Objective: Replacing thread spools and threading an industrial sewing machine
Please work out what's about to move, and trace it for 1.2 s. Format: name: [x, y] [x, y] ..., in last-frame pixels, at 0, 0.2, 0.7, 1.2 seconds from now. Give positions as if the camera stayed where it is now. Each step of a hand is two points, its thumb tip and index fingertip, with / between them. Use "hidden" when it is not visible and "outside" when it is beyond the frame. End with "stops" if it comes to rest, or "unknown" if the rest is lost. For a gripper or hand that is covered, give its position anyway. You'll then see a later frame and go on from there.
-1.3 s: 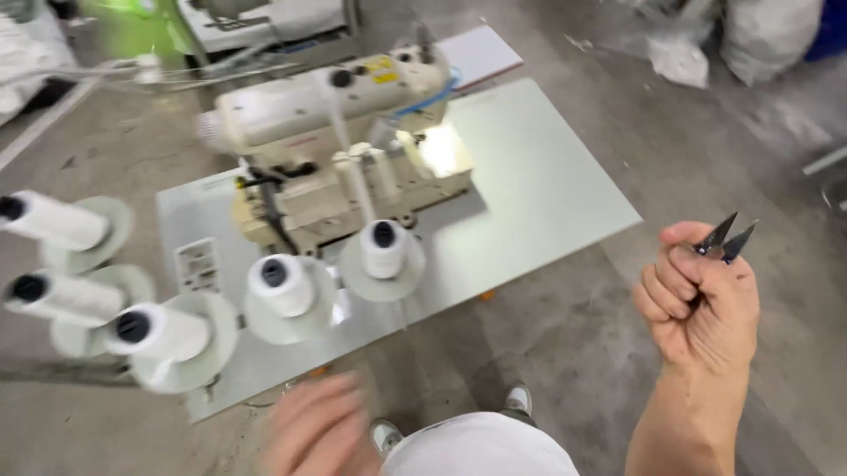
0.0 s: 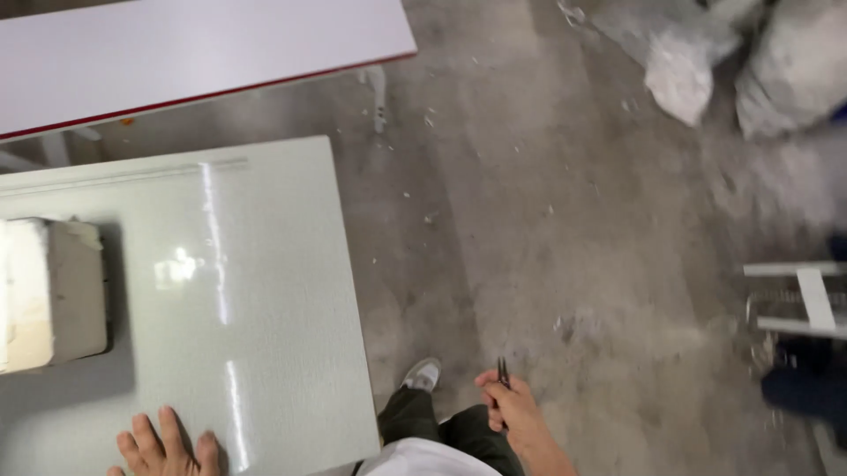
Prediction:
black thread snips: [503, 376] [515, 314] [463, 116] [226, 85]
left hand: [207, 435]/[169, 420] [232, 366]/[182, 358] [281, 218]/[239, 231] [277, 219]/[228, 227]
right hand: [484, 387]/[477, 389] [501, 318]/[495, 331] [453, 129]/[451, 138] [234, 94]/[230, 108]

